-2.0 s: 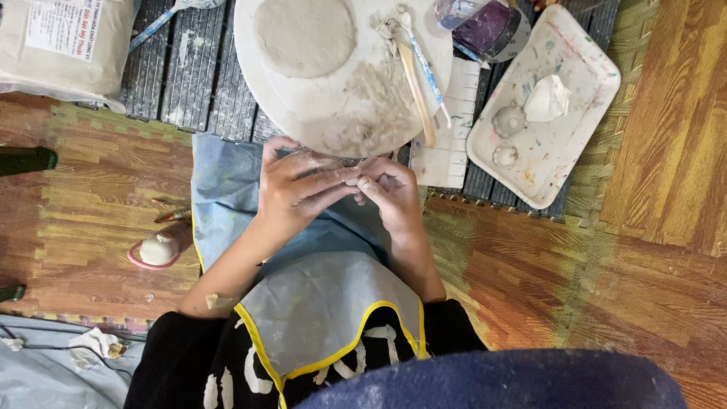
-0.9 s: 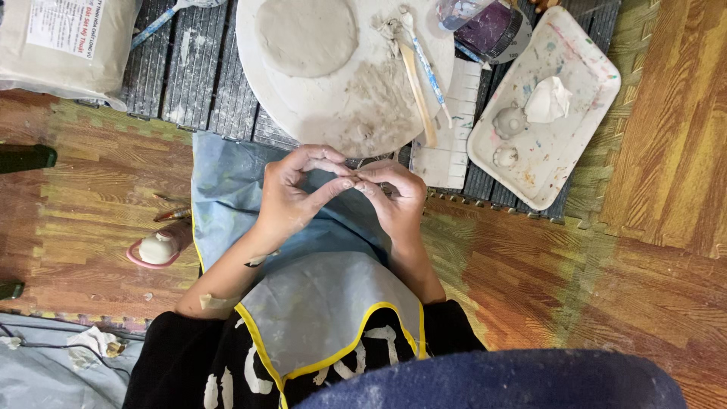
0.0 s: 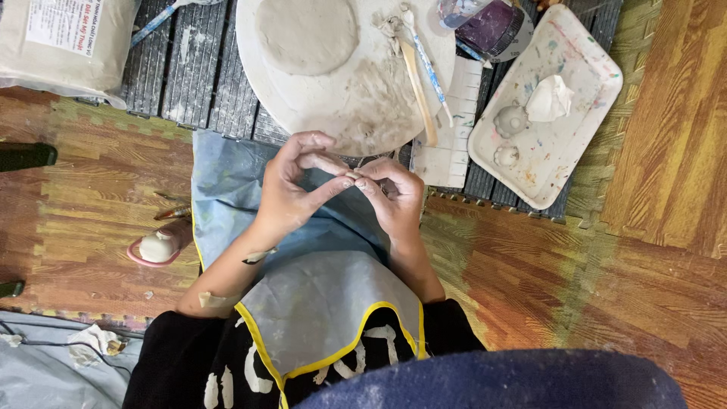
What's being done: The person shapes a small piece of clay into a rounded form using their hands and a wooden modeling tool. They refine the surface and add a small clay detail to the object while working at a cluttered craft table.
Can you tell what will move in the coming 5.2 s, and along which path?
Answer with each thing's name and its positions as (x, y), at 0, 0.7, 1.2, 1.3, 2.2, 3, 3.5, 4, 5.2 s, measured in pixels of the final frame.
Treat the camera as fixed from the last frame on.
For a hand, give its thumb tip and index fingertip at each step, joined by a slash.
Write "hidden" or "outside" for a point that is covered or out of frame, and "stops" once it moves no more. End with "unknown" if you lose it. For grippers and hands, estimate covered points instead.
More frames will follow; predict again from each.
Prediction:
small rounded clay piece: (352, 176) (348, 173) (347, 176) (339, 163) (332, 133) (335, 134) (337, 133) (335, 132) (348, 130)
left hand: (348, 181)/(329, 142) (350, 191)/(348, 163) (351, 192)/(343, 175) (350, 174)/(336, 156) (330, 139)/(326, 130) (337, 149)/(331, 123) (346, 163)/(337, 123) (337, 174)/(334, 137) (315, 149)/(347, 128)
right hand: (359, 179)/(364, 176) (361, 179)/(365, 166) (370, 170)/(369, 162) (385, 157)/(383, 150) (371, 153)/(372, 146) (369, 157)/(371, 151) (369, 158)/(369, 152) (367, 159)/(368, 154) (381, 152)/(383, 147)

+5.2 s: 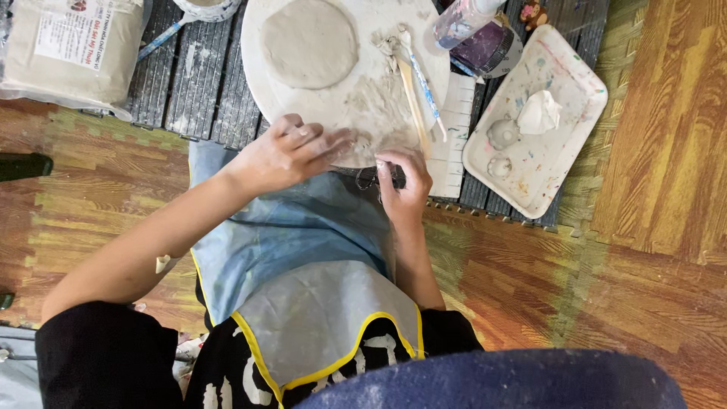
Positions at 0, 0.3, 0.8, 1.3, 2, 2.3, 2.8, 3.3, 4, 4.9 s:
small rounded clay piece: (350, 140) (347, 139) (348, 143) (342, 146) (332, 144) (339, 146) (339, 146) (339, 146) (349, 153) (343, 147)
left hand: (318, 157)/(349, 138) (313, 157)/(350, 139) (318, 159)/(347, 139) (332, 173)/(333, 136) (334, 159)/(331, 135) (334, 162)/(329, 122) (335, 171)/(325, 127) (336, 170)/(326, 133) (336, 170)/(323, 144) (339, 170)/(324, 132)
right hand: (381, 161)/(383, 156) (380, 160)/(382, 155) (378, 162)/(380, 157) (377, 164)/(378, 161) (367, 169)/(367, 164) (366, 168)/(367, 164) (367, 168)/(369, 164) (362, 154)/(370, 129) (358, 143)/(364, 110) (365, 141)/(358, 129)

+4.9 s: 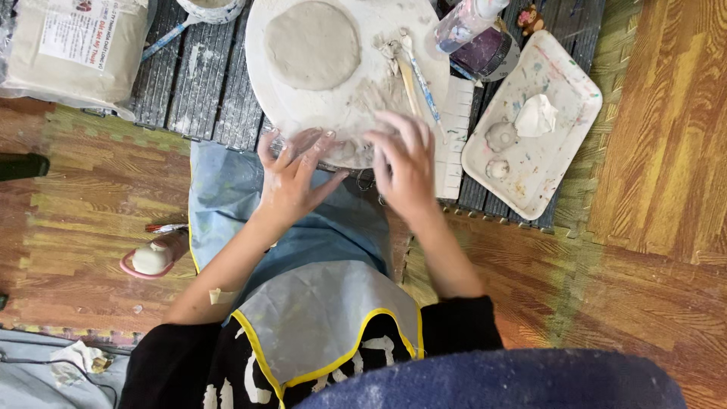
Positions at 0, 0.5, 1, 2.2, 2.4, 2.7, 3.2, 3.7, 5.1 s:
small rounded clay piece: (348, 149) (351, 149) (374, 148) stops
wooden modeling tool: (411, 97) (411, 97) (411, 97) (411, 97) (411, 97) (411, 97) (453, 90) (486, 86) (457, 179)
left hand: (343, 171)/(330, 133) (345, 173)/(331, 135) (344, 179)/(319, 134) (353, 188)/(341, 142) (353, 178)/(342, 128) (355, 169)/(353, 144) (364, 175)/(364, 136) (368, 180)/(372, 146) (363, 175)/(370, 144)
right hand: (369, 143)/(362, 131) (352, 161)/(356, 141) (348, 163)/(358, 138) (355, 167)/(381, 141) (391, 159)/(411, 139) (428, 140)/(451, 120) (445, 124)/(456, 105) (468, 105)/(475, 95) (435, 187)/(441, 185)

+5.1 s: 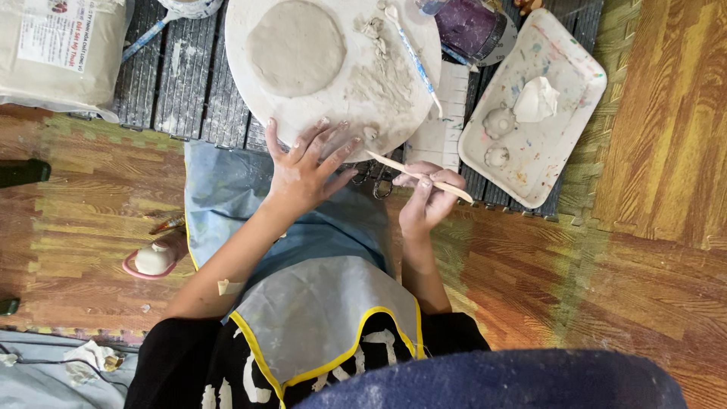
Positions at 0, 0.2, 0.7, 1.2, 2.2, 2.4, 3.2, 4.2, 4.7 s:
wooden modeling tool: (420, 177) (418, 177) (440, 177) (441, 171) (425, 167) (424, 166) (424, 165) (420, 166) (419, 169)
left hand: (354, 169)/(358, 137) (353, 176)/(351, 149) (327, 156)/(323, 151) (359, 85)/(353, 68) (348, 176)/(353, 147) stops
right hand: (428, 178)/(434, 176) (429, 178)/(435, 175) (446, 173)/(451, 174) (445, 169)/(445, 163) (418, 171)/(426, 169) (417, 170)/(427, 168) (416, 169)/(425, 166) (411, 170)/(422, 167) (407, 170)/(418, 171)

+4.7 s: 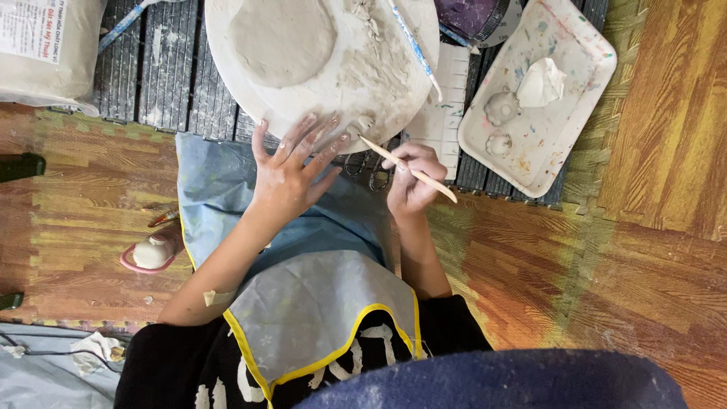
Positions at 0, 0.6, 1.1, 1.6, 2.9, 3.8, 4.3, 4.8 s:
left hand: (337, 169)/(344, 140) (354, 170)/(357, 134) (352, 171)/(357, 136) (352, 170)/(356, 135) (339, 165)/(340, 131) (339, 165)/(339, 134) (347, 165)/(351, 134) (347, 166)/(350, 135)
right hand: (401, 163)/(413, 164) (417, 168)/(431, 172) (404, 169)/(422, 172) (394, 169)/(410, 176) (394, 164)/(411, 164) (410, 168)/(425, 169) (394, 171)/(408, 173) (393, 165)/(406, 167)

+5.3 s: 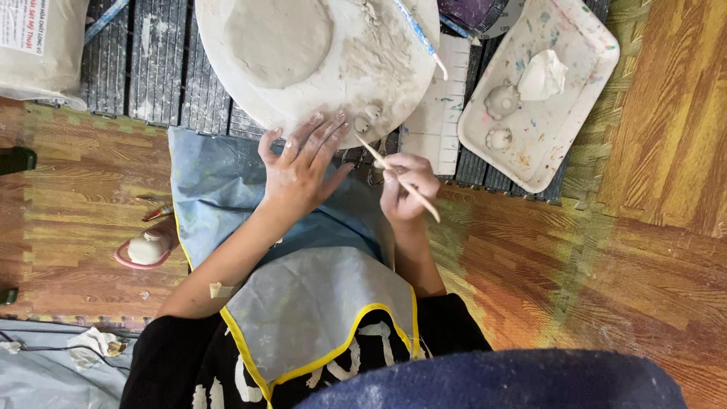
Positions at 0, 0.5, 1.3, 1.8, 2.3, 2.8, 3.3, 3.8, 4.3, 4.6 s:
wooden modeling tool: (399, 176) (394, 174) (396, 154) (400, 155) (387, 153) (382, 157) (376, 164) (386, 159) (390, 154) (396, 150)
left hand: (348, 162)/(344, 122) (347, 164)/(337, 119) (330, 146)/(310, 122) (317, 142)/(298, 129) (329, 162)/(317, 143) (322, 155)/(299, 126) (320, 156)/(296, 126) (318, 155)/(298, 127) (319, 156)/(302, 128) (320, 156)/(306, 130)
right hand: (389, 170)/(402, 170) (382, 164)/(398, 170) (385, 149)/(402, 147) (389, 146)/(405, 148) (393, 149)/(402, 146) (377, 154)/(387, 151) (367, 157)/(379, 157) (378, 155)/(387, 155) (387, 151)/(396, 148) (393, 148)/(400, 146)

